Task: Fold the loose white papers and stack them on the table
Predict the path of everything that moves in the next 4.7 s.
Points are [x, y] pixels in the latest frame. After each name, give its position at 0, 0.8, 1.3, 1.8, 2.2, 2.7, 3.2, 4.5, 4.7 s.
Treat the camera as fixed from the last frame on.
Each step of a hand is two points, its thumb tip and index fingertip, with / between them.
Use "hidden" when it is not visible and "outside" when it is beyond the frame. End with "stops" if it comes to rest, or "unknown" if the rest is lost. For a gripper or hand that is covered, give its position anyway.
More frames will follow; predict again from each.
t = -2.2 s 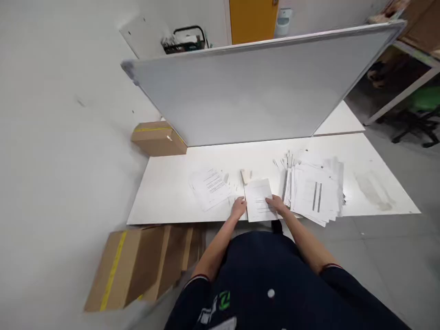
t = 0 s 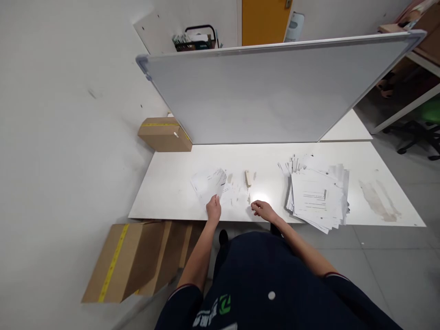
white sheet with printed text: [214, 185] [245, 200] [247, 203] [248, 203] [247, 200] [259, 193] [257, 191] [250, 196] [247, 194]
blank white sheet: hidden hidden hidden hidden [230, 188] [234, 194] [239, 201] [249, 196] [246, 194]
left hand: [217, 198]/[218, 195] [225, 201]/[229, 200] [231, 196]/[239, 193] [234, 196]/[239, 195] [233, 199]/[234, 200] unknown
right hand: [252, 205]/[251, 208] [254, 201]/[251, 199] [256, 202]/[253, 199] [256, 202]/[251, 199] [256, 200]/[252, 197] [270, 194]/[266, 194] [260, 196]/[254, 194] [256, 197]/[254, 195] [256, 197]/[253, 196]

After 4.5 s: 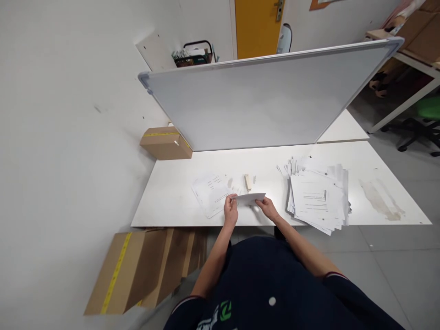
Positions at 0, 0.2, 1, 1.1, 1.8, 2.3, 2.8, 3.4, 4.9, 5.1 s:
blank white sheet: [250, 199] [246, 198] [251, 206] [251, 206] [263, 209] [264, 205] [264, 206] [264, 205] [316, 197] [316, 197]
left hand: [235, 198]/[236, 195] [233, 197]/[235, 195] [238, 212]/[243, 206] [239, 210]/[242, 205] [240, 204]/[241, 200] [246, 196]/[247, 188] [245, 196]/[246, 187] [246, 197]/[249, 188] [224, 207]/[225, 202] [224, 208]/[224, 205]
right hand: [257, 200]/[254, 199] [257, 200]/[254, 200] [264, 205]/[261, 204] [264, 204]/[260, 203] [271, 209]/[270, 209] [272, 206]/[271, 207] [272, 207]/[271, 207] [272, 206]/[271, 206] [277, 205]/[276, 200] [272, 209]/[271, 205]

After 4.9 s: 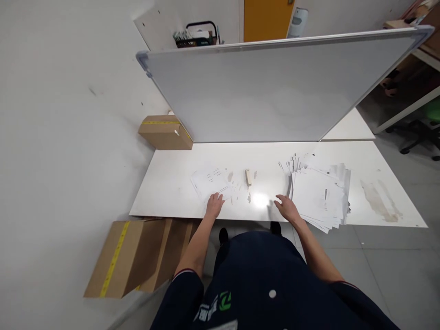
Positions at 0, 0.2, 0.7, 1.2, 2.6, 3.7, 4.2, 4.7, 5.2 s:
white papers with diagram: [212, 182] [212, 182] [212, 182] [212, 184] [221, 186] [227, 191] [228, 201] [235, 202] [242, 196]
left hand: [223, 201]/[224, 196] [222, 201]/[223, 198] [221, 201]/[222, 200] [214, 201]/[204, 202] [216, 206]/[212, 197] [220, 206]/[221, 201] [223, 207]/[224, 206] [225, 207]/[222, 202] [229, 201]/[230, 196]
right hand: [276, 201]/[275, 196] [271, 205]/[270, 201] [267, 211]/[265, 207] [266, 214]/[264, 210] [235, 202]/[234, 197] [244, 187]/[243, 191] [246, 202]/[248, 202] [248, 199]/[246, 197] [255, 197]/[252, 194]

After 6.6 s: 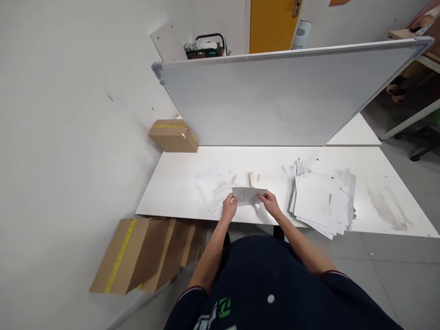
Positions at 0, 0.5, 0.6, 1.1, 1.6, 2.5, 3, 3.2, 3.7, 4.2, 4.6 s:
white papers with diagram: [248, 196] [251, 189] [252, 189] [251, 201] [252, 200] [267, 204] [267, 204] [266, 201] [269, 202] [319, 197] [321, 199]
left hand: [237, 197]/[238, 197] [240, 201]/[241, 204] [239, 200]/[239, 208] [236, 201]/[239, 199] [237, 201]/[239, 200] [246, 196]/[246, 192] [247, 194]/[249, 186] [247, 193]/[251, 184] [248, 197]/[250, 187] [226, 206]/[222, 196] [221, 202]/[221, 198]
right hand: [260, 195]/[258, 194] [262, 192]/[262, 191] [265, 193]/[265, 191] [266, 198]/[263, 198] [269, 203]/[266, 199] [275, 210]/[274, 211] [276, 208]/[274, 209] [275, 206]/[273, 208] [280, 207]/[278, 209] [326, 204]/[335, 205] [286, 206]/[286, 202]

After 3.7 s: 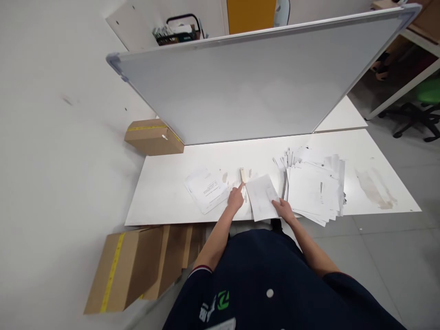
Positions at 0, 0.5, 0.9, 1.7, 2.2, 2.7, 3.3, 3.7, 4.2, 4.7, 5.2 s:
white papers with diagram: [263, 197] [310, 188] [312, 192] stops
white sheet with printed text: [210, 188] [210, 188] [209, 187] [239, 202] [248, 208] [248, 208] [253, 223] [250, 220] [241, 193] [245, 195] [240, 202]
white sheet with text paragraphs: hidden hidden hidden [203, 192] [203, 192] [202, 191] [243, 203] [246, 207] [240, 195] [244, 195] [240, 202]
left hand: [241, 194]/[242, 184] [220, 206]/[215, 196] [214, 203]/[214, 198] [239, 220]/[239, 217] [215, 208]/[211, 200] [208, 204]/[211, 203] [241, 221]/[245, 220] [238, 215]/[237, 213] [227, 196]/[229, 192] [231, 196]/[233, 193] [226, 199]/[223, 192]
right hand: [273, 201]/[272, 203] [318, 193]/[326, 192] [279, 200]/[279, 195] [247, 204]/[249, 207] [256, 206]/[256, 209] [256, 206]/[256, 208] [258, 200]/[255, 205] [255, 207]/[255, 208] [254, 195]/[253, 194] [252, 194]/[251, 193] [256, 196]/[252, 195]

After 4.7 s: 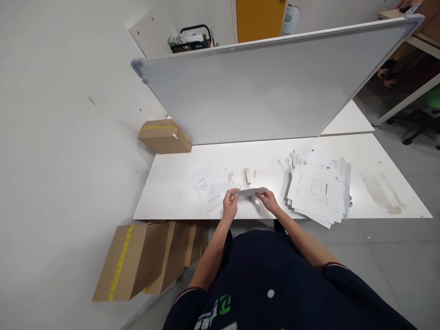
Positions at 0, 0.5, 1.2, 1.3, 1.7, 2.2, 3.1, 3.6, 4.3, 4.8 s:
white sheet with printed text: [250, 192] [245, 199] [248, 203] [248, 203] hidden hidden hidden hidden hidden hidden
white sheet with text paragraphs: [249, 192] [245, 199] [248, 203] [248, 203] [259, 205] [262, 200] [262, 199] [301, 192] [317, 191] [317, 191]
left hand: [236, 194]/[238, 191] [231, 197]/[228, 189] [236, 207]/[240, 203] [237, 206]/[240, 203] [233, 200]/[234, 196] [243, 198]/[243, 190] [248, 193]/[248, 183] [246, 198]/[247, 186] [217, 207]/[213, 199] [220, 204]/[217, 198]
right hand: [257, 193]/[255, 193] [260, 195]/[257, 194] [261, 201]/[258, 201] [261, 201]/[257, 201] [267, 201]/[266, 201] [269, 201]/[268, 200] [269, 199]/[268, 199] [310, 193]/[312, 192] [258, 206]/[255, 200] [253, 214]/[251, 211]

